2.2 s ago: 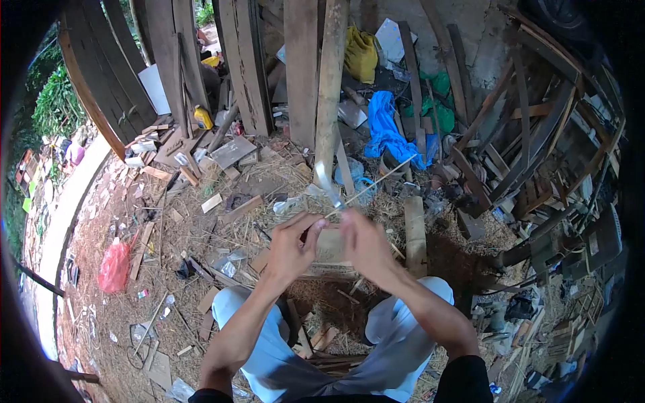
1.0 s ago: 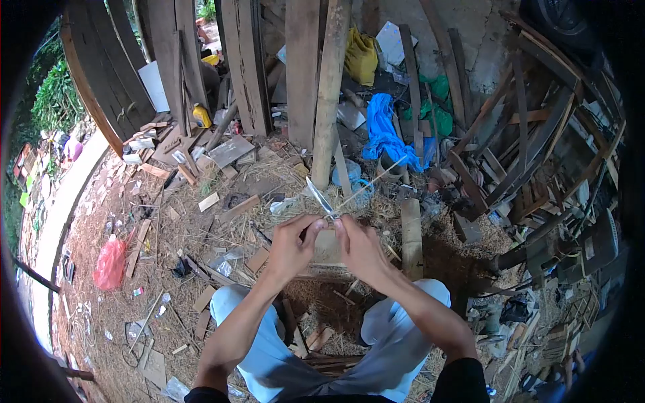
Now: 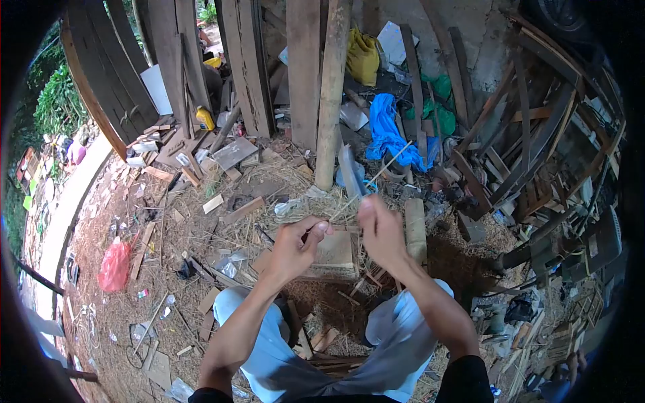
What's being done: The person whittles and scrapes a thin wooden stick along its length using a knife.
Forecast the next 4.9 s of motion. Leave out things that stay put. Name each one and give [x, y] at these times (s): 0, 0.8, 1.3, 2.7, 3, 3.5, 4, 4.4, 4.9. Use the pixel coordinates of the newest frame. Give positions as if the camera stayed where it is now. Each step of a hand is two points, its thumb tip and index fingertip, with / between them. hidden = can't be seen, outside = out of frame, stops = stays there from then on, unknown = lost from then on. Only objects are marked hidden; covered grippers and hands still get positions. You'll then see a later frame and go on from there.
thin wooden stick: [367, 185] [368, 183] [365, 175] [335, 221] [336, 229] [354, 241] [340, 239] [349, 234] [332, 231]
knife with a steel blade: [358, 194] [362, 194] [337, 210] [390, 195] [342, 237] [403, 193] [345, 235] [361, 220] [411, 195]
left hand: [325, 227]/[329, 229] [327, 225]/[331, 226] [324, 222]/[327, 222] [323, 238]/[331, 228] [330, 236]/[335, 220] [343, 252]/[349, 237] [336, 241]/[342, 222] [344, 240]/[349, 224] [328, 237]/[334, 215]
right hand: [358, 217]/[357, 216] [355, 219]/[356, 220] [348, 225]/[350, 227] [379, 203]/[381, 188] [355, 236]/[357, 231] [399, 199]/[405, 200] [358, 232]/[359, 227] [372, 216]/[369, 212] [402, 203]/[409, 206]

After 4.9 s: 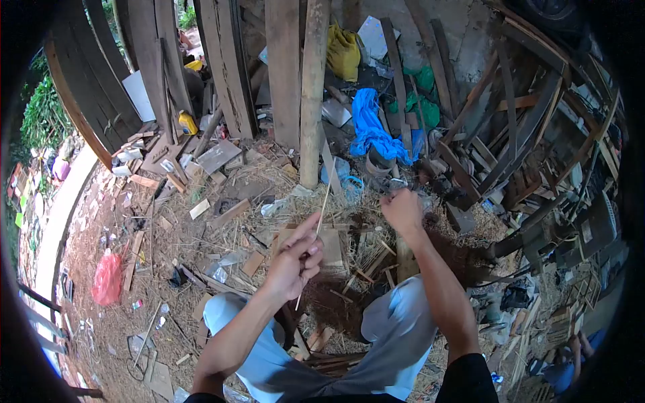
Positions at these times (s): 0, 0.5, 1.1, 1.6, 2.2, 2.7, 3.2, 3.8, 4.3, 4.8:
thin wooden stick: [317, 232] [332, 239] [327, 242] [336, 248] [335, 242] [329, 242] [331, 239] [327, 239] [325, 240] [337, 247]
knife with a steel blade: [397, 189] [337, 225] [397, 190] [348, 216] [336, 235] [389, 191] [345, 222] [333, 227] [381, 194] [345, 224]
left hand: [313, 238]/[318, 215] [327, 241]/[334, 224] [325, 247]/[332, 226] [335, 254]/[340, 232] [331, 248]/[335, 227] [328, 246]/[333, 226] [331, 245]/[337, 229] [326, 248]/[328, 232] [325, 247]/[329, 230] [334, 257]/[340, 238]
right hand: [388, 199]/[395, 201] [349, 221]/[352, 220] [391, 193]/[394, 197] [356, 217]/[358, 216] [347, 226]/[351, 226] [378, 199]/[382, 202] [358, 211]/[361, 213] [349, 222]/[351, 223] [379, 201]/[383, 203] [358, 218]/[359, 217]

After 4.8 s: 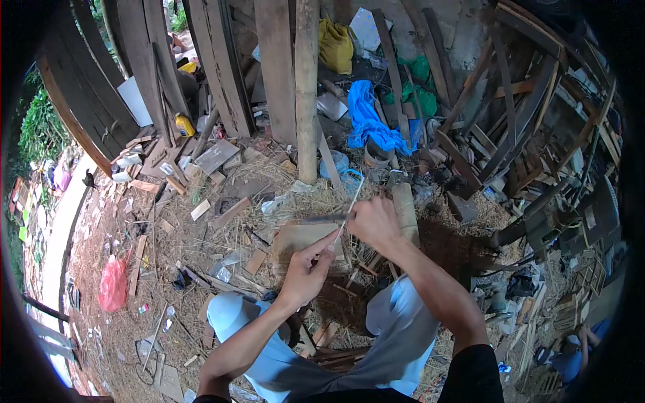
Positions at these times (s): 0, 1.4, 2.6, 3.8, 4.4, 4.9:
knife with a steel blade: [343, 218] [376, 183] [383, 182] [364, 200] [331, 236] [341, 219]
left hand: [332, 251]/[337, 232] [333, 256]/[341, 239] [329, 245]/[337, 237] [327, 245]/[330, 230] [326, 243]/[328, 221] [329, 242]/[334, 222]
right hand: [356, 211]/[357, 210] [380, 187]/[385, 191] [352, 186]/[355, 193] [337, 214]/[337, 218] [340, 226]/[340, 222] [359, 208]/[360, 207]

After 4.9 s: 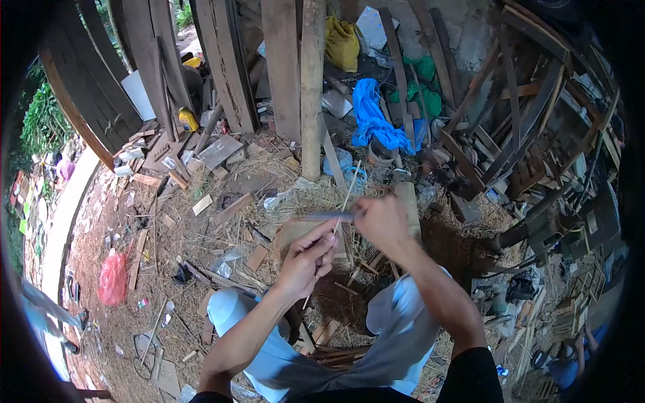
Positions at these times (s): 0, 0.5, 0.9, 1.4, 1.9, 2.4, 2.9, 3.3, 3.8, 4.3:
thin wooden stick: [334, 233] [333, 233] [341, 248] [323, 233] [336, 243] [327, 236] [328, 244] [327, 235] [338, 243] [337, 240]
knife with a steel blade: [346, 217] [359, 199] [405, 175] [333, 216] [389, 179] [339, 219] [370, 185] [339, 226] [385, 179] [360, 197]
left hand: [334, 239]/[338, 219] [334, 235]/[340, 217] [333, 249]/[342, 231] [324, 236]/[329, 219] [332, 249]/[340, 228] [327, 243]/[333, 226] [329, 245]/[335, 228] [328, 240]/[333, 228] [335, 249]/[343, 237] [335, 253]/[340, 230]
right hand: [363, 206]/[364, 205] [371, 198]/[368, 193] [399, 178]/[406, 183] [346, 205]/[353, 208] [383, 186]/[389, 189] [351, 214]/[352, 213] [377, 189]/[380, 189] [352, 216]/[353, 214] [388, 185]/[392, 185] [363, 199]/[366, 201]

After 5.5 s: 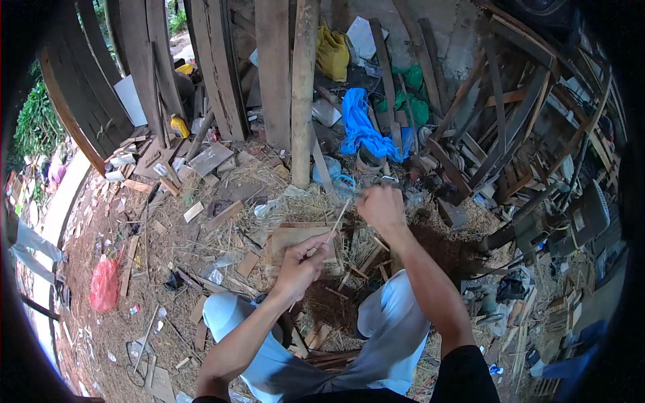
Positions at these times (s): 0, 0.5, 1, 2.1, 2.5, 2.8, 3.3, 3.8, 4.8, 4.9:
thin wooden stick: [324, 250] [316, 238] [313, 241] [311, 240] [309, 243] [319, 247] [314, 235] [315, 243] [319, 243] [313, 240]
knife with a steel blade: [359, 194] [339, 205] [331, 209] [333, 216] [342, 207] [351, 193] [339, 212] [347, 205] [370, 183] [372, 186]
left hand: [327, 248]/[332, 234] [320, 237]/[322, 223] [316, 242]/[317, 227] [316, 239]/[318, 224] [314, 240]/[316, 224] [323, 246]/[326, 231] [315, 243]/[319, 225] [319, 244]/[324, 228] [319, 248]/[324, 230] [317, 241]/[321, 221]
right hand: [360, 200]/[364, 202] [350, 204]/[354, 206] [342, 211]/[346, 213] [345, 210]/[346, 210] [353, 208]/[357, 209] [358, 200]/[360, 201] [351, 209]/[354, 209] [357, 203]/[360, 204] [368, 188]/[374, 192] [366, 188]/[372, 194]

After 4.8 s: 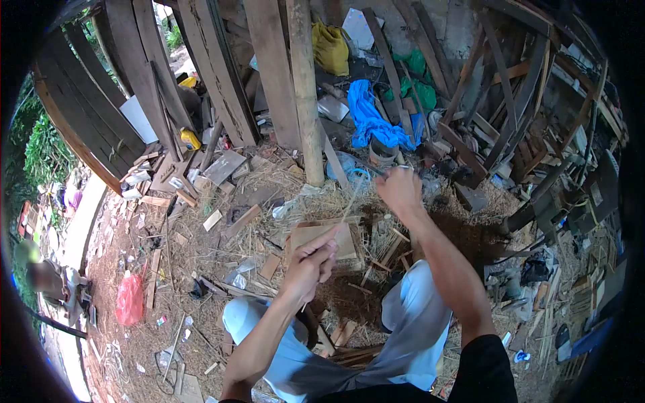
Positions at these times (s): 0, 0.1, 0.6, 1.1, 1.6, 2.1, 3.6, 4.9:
thin wooden stick: [332, 241] [326, 238] [329, 248] [326, 251] stops
knife with a steel blade: [380, 175] [383, 177] [374, 181] [338, 230] [365, 188] [343, 222] [388, 183] [371, 187]
right hand: [378, 180]/[385, 184] [376, 180]/[384, 185] [347, 193]/[344, 204] [345, 217]/[349, 219] [372, 191]/[371, 188] [352, 211]/[351, 210] [388, 184]/[394, 186] [375, 195]/[379, 198]

